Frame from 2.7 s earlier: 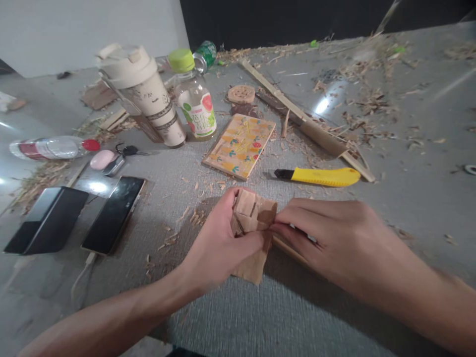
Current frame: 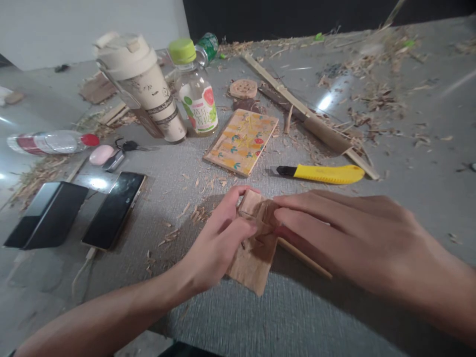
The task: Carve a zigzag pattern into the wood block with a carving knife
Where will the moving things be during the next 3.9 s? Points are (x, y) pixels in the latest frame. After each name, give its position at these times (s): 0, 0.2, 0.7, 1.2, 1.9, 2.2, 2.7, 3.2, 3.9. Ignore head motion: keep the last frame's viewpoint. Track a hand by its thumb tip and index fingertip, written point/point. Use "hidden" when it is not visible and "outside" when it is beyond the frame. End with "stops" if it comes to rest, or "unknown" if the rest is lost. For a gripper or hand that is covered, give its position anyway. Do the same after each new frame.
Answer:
left hand: (259, 224)/(262, 206) (256, 222)/(260, 203) (261, 229)/(261, 201) (267, 243)/(259, 200) (268, 227)/(254, 193) (262, 214)/(251, 193) (268, 232)/(260, 209) (268, 233)/(261, 210) (271, 242)/(265, 210)
right hand: (293, 229)/(281, 231) (293, 222)/(269, 230) (285, 225)/(265, 234) unknown

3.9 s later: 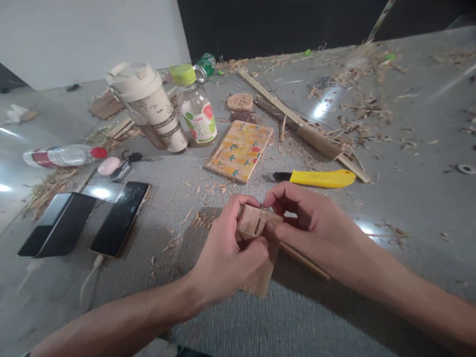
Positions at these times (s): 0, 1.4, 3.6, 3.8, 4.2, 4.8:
notched wood block: (257, 248) (251, 227) (254, 234) (255, 234) stops
wooden-handled carving knife: (300, 258) (289, 217) (291, 222) (290, 223) (288, 225) (287, 228)
left hand: (268, 243)/(261, 214) (266, 228)/(253, 195) (274, 240)/(258, 204) (273, 241)/(258, 205) (273, 238)/(259, 209) (263, 236)/(254, 212)
right hand: (267, 222)/(263, 215) (303, 227)/(309, 232) (310, 224)/(312, 237) (311, 227)/(315, 241) (315, 229)/(317, 248) (315, 237)/(317, 255)

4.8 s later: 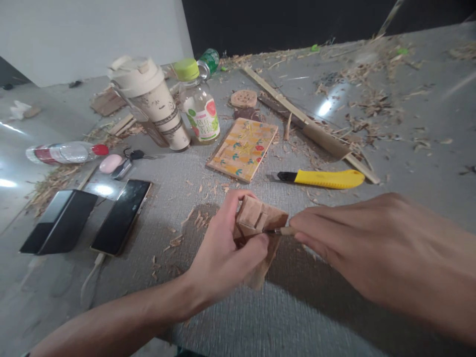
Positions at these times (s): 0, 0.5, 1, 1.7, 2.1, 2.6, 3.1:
left hand: (268, 238)/(259, 213) (263, 241)/(258, 223) (262, 237)/(254, 222) (269, 236)/(256, 223) (258, 238)/(253, 226) (259, 235)/(250, 218) (259, 237)/(249, 219)
right hand: (323, 240)/(325, 260) (306, 235)/(317, 264) (316, 233)/(324, 267) (317, 236)/(320, 266) (314, 237)/(317, 268) (318, 230)/(330, 260) (308, 233)/(314, 264)

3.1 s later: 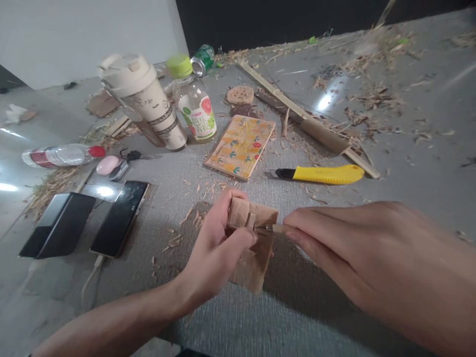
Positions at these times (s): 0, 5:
left hand: (257, 236)/(247, 218) (260, 226)/(245, 220)

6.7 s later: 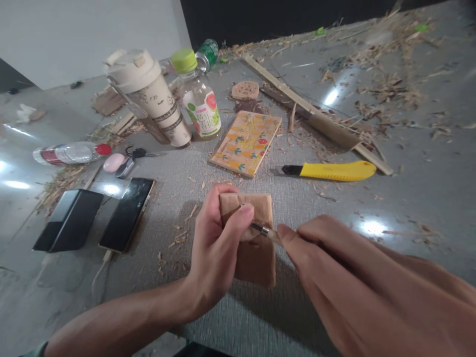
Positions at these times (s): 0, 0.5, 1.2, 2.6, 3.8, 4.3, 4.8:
notched wood block: (250, 238) (250, 236) (249, 234) (251, 231) (250, 225) (253, 230) (252, 230)
left hand: (248, 205)/(239, 203) (248, 204)/(236, 203) (243, 202)/(232, 200) (228, 202)/(230, 209) (248, 218)/(236, 201) (255, 222)/(240, 205) (257, 223)/(240, 205)
right hand: (304, 276)/(287, 274) (291, 290)/(275, 271) (298, 276)/(275, 265) (295, 276)/(271, 249) unknown

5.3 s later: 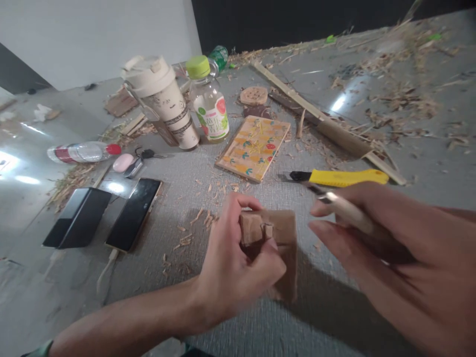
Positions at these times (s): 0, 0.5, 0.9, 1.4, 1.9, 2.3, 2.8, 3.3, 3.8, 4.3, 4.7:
notched wood block: (271, 250) (276, 267) (277, 269) (275, 269) (276, 270) (278, 274) (276, 275) (276, 274) (267, 262) stops
wooden-handled carving knife: (350, 211) (310, 213) (309, 214) (306, 217) (306, 218) (304, 218) (305, 216) (305, 216) (306, 235) (300, 239) (299, 243)
left hand: (277, 246)/(261, 218) (293, 257)/(274, 214) (294, 261)/(276, 216) (288, 255)/(270, 216) (286, 258)/(272, 214) (285, 262)/(276, 217) (286, 267)/(268, 214) (287, 267)/(265, 213) (271, 242)/(252, 203) (272, 242)/(251, 202) (275, 245)/(253, 206)
right hand: (311, 213)/(319, 227) (294, 231)/(287, 230) (291, 237)/(284, 240) (286, 241)/(291, 248) (285, 243)/(289, 246) (288, 245)/(293, 248) (280, 244)/(294, 250) (278, 239)/(294, 250) (317, 256)/(313, 258) (320, 275)/(318, 274) (313, 274)/(316, 279)

